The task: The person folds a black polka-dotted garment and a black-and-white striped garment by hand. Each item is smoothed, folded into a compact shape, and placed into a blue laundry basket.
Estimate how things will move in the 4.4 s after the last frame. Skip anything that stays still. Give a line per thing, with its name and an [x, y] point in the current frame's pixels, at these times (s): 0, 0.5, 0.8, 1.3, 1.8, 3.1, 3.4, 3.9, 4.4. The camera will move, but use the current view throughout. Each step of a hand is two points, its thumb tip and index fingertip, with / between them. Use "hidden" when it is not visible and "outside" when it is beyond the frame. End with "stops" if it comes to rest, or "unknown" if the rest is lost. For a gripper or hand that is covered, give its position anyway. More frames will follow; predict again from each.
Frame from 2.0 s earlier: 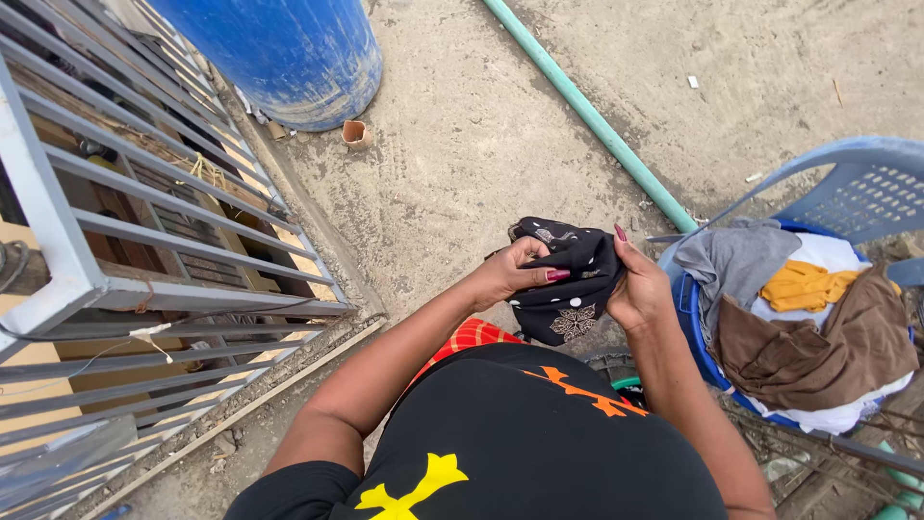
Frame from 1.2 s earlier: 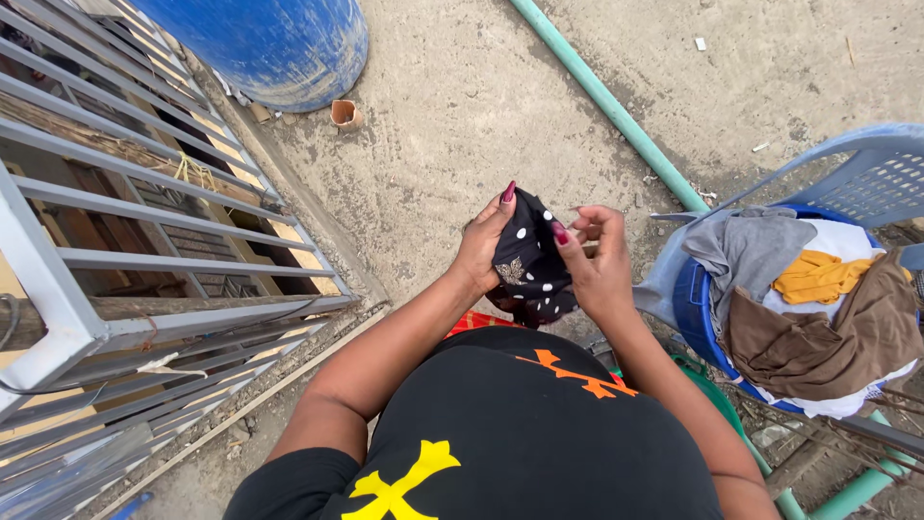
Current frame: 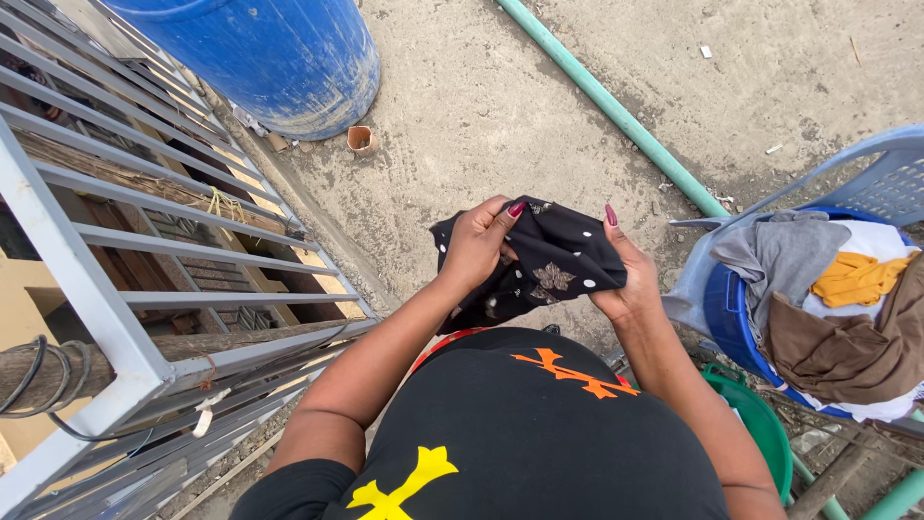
black polka-dotted garment: [549, 260] [545, 270] [551, 274] [590, 249] [595, 144] outside outside outside [674, 39]
left hand: [517, 213]/[525, 224] [540, 207]/[544, 216] [555, 217]/[564, 219] [547, 209]/[555, 212] [579, 95]/[590, 84] outside outside outside outside
right hand: [614, 228]/[593, 226] [601, 249]/[598, 238] [586, 260]/[578, 258] [644, 213]/[627, 202] [627, 137]/[620, 133] outside outside outside outside

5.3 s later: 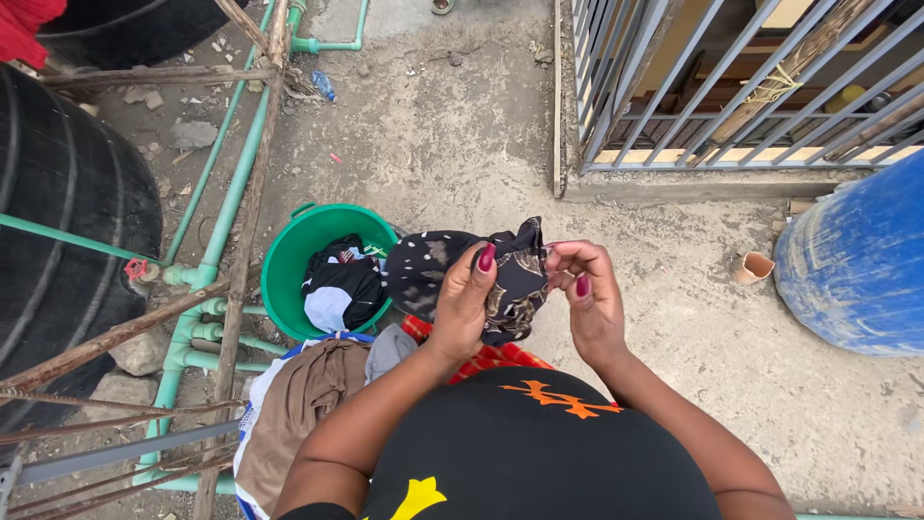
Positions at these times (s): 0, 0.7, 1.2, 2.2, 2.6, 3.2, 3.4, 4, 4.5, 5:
black polka-dotted garment: [498, 282] [480, 351] [519, 337] [553, 320] [570, 283] [607, 315] [604, 266] [635, 228] [591, 261] [661, 263]
left hand: [487, 256]/[509, 257] [444, 316]/[460, 310] [500, 305]/[505, 300] [536, 267]/[540, 286] [536, 233]/[553, 228] [621, 254]/[627, 256] [592, 215]/[602, 206] [601, 276]/[567, 217] [448, 233]/[449, 220] [618, 211]/[626, 222]
right hand: [570, 280]/[559, 254] [539, 327]/[543, 317] [590, 350]/[606, 326] [616, 317]/[639, 305] [703, 271]/[725, 263] [651, 298]/[647, 265] [662, 246]/[669, 241] [686, 215]/[650, 204] outside [758, 335]/[772, 325]

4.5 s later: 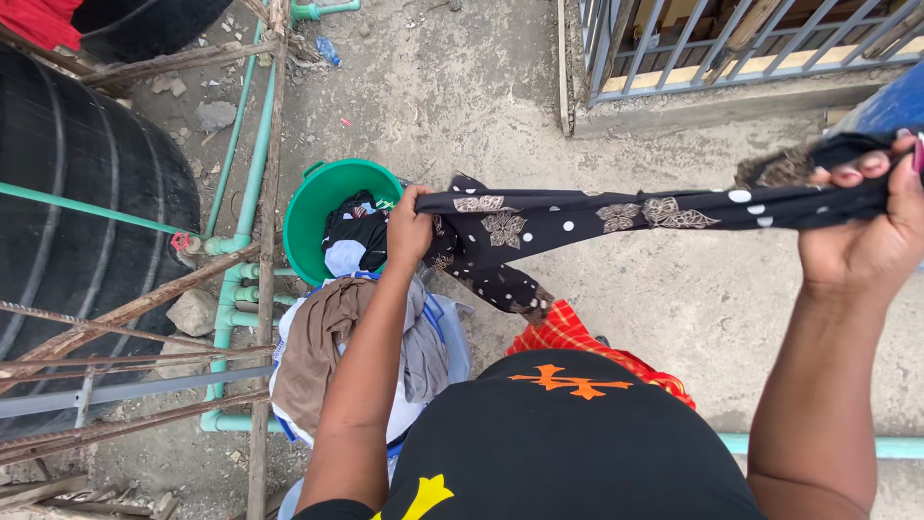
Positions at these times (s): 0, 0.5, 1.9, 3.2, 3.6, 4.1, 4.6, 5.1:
black polka-dotted garment: [563, 221] [635, 215] [592, 294] [633, 290] [601, 278] [586, 274] [611, 318] [673, 303]
left hand: [429, 211]/[429, 199] [580, 168]/[590, 178] [541, 217]/[556, 210] [595, 234]/[606, 233] [618, 229]/[633, 230] [591, 242]/[608, 242] [586, 298]/[601, 305] [542, 287]/[540, 284]
right hand: [912, 175]/[894, 176] [743, 275]/[758, 264] [751, 246]/[735, 247] [559, 349]/[546, 314] [548, 378]/[511, 351] [657, 305]/[737, 269] [752, 255]/[733, 262] [765, 271]/[752, 253]

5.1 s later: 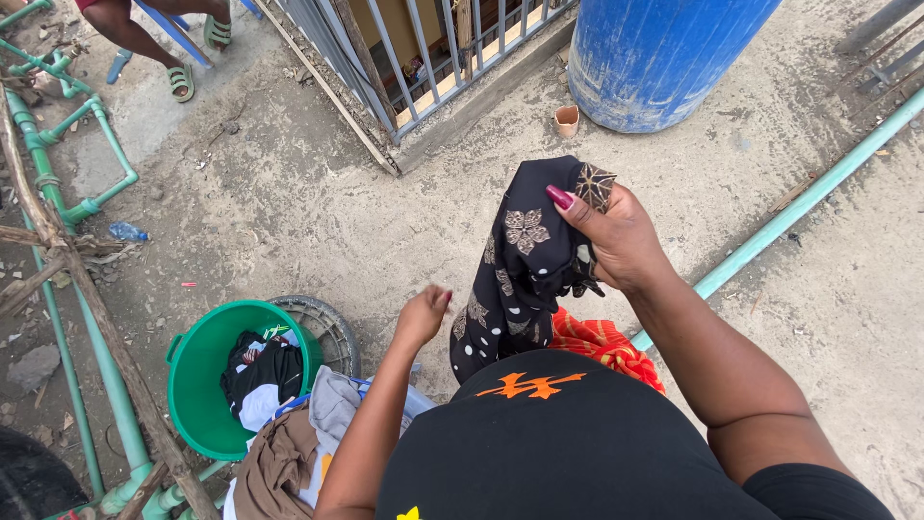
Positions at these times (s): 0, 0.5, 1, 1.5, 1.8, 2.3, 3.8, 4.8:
black polka-dotted garment: [520, 260] [512, 266] [466, 298] [401, 298] [388, 311] [458, 296] [493, 277] [489, 246]
left hand: [452, 295]/[452, 292] [464, 257]/[466, 234] [446, 249]/[447, 227] [419, 256]/[422, 234] [459, 248]/[450, 234] [441, 248]/[438, 248] [473, 281]/[444, 246] [416, 259]/[421, 246]
right hand: [565, 203]/[553, 193] [553, 218]/[537, 206] [513, 248]/[506, 247] [516, 239]/[515, 228] [473, 288]/[467, 256] [495, 256]/[481, 248] [529, 197]/[527, 203] [516, 190]/[500, 176]

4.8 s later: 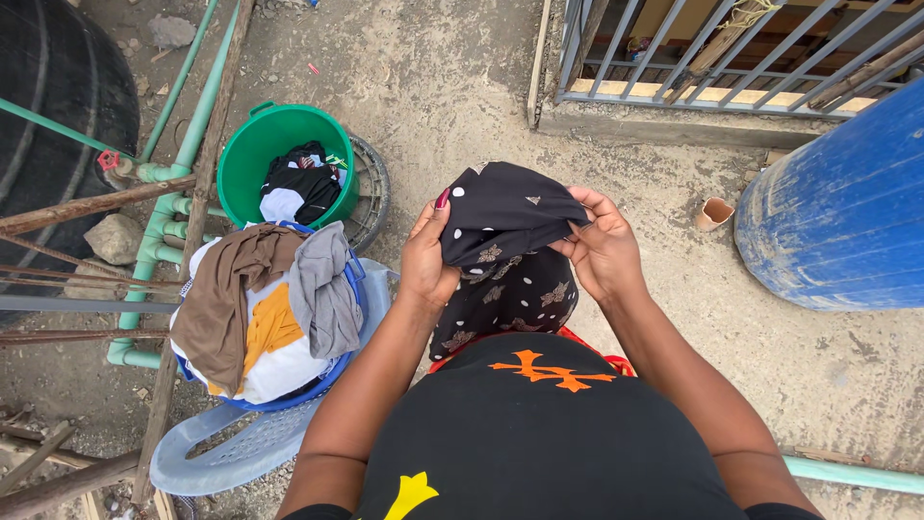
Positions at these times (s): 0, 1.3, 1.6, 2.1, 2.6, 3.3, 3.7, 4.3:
black polka-dotted garment: [508, 243] [491, 246] [511, 233] [552, 235] [533, 247] [549, 241] [489, 229] [457, 236]
left hand: [441, 204]/[454, 197] [456, 186]/[473, 180] [474, 199]/[486, 188] [545, 258]/[536, 248] [494, 199]/[509, 191] [487, 214]/[487, 206] [436, 176]/[481, 180] [425, 198]/[438, 197]
right hand: [570, 216]/[567, 192] [515, 257]/[515, 249] [589, 203]/[577, 207] [610, 194]/[597, 186] [572, 218]/[565, 227] [590, 201]/[574, 193] [543, 199]/[547, 182] [518, 191]/[511, 193]

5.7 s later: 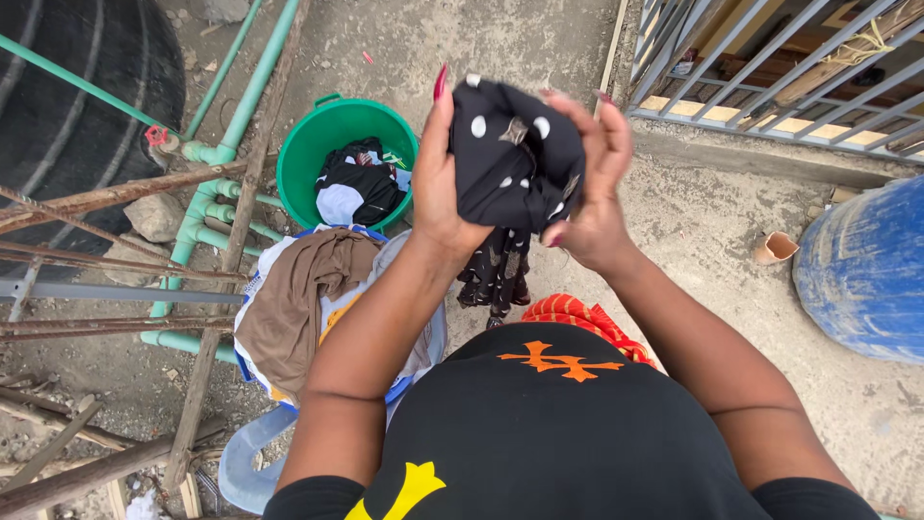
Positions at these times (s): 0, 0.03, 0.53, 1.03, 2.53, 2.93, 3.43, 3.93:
black polka-dotted garment: [513, 166] [518, 152] [452, 143] [442, 182] [535, 235] [612, 168] [607, 85] [560, 2]
left hand: [445, 99]/[500, 95] [441, 83]/[500, 76] unknown
right hand: [528, 231]/[546, 159] [512, 233]/[519, 160] [561, 220]/[553, 192] [592, 281]/[601, 280] [566, 205]/[552, 202] [635, 116]/[620, 119] [629, 53]/[620, 57] outside

